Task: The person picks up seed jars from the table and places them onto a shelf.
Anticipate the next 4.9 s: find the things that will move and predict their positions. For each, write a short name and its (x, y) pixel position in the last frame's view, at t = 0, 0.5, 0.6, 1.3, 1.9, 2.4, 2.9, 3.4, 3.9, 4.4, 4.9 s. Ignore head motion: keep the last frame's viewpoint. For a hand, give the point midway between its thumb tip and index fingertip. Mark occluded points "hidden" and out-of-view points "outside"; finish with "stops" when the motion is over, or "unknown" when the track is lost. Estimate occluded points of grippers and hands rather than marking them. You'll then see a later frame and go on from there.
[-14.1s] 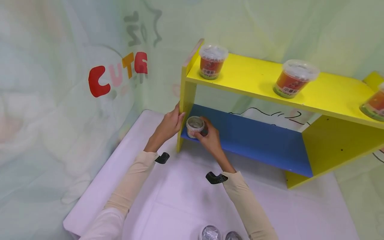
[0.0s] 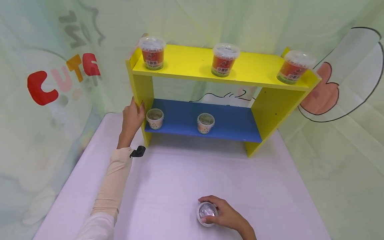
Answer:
seed jar with yellow label and clear lid: (208, 213) (208, 213) (208, 213) (206, 203) (209, 194) (216, 182) (221, 173) (225, 163) (235, 155) (250, 143) (252, 140)
right hand: (210, 210) (210, 212) (210, 213) (212, 198) (215, 187) (224, 174) (230, 164) (233, 158) (242, 150) (259, 138) (262, 135)

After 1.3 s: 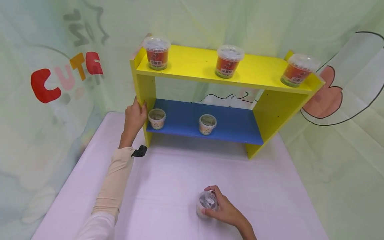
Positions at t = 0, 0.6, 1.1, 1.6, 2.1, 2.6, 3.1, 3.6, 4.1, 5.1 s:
seed jar with yellow label and clear lid: (207, 204) (210, 195) (217, 183) (222, 174) (226, 165) (236, 157) (252, 144) (254, 142) (255, 138) (255, 132)
right hand: (213, 199) (216, 188) (225, 176) (232, 166) (235, 160) (244, 152) (261, 140) (264, 137) (263, 133) (260, 131)

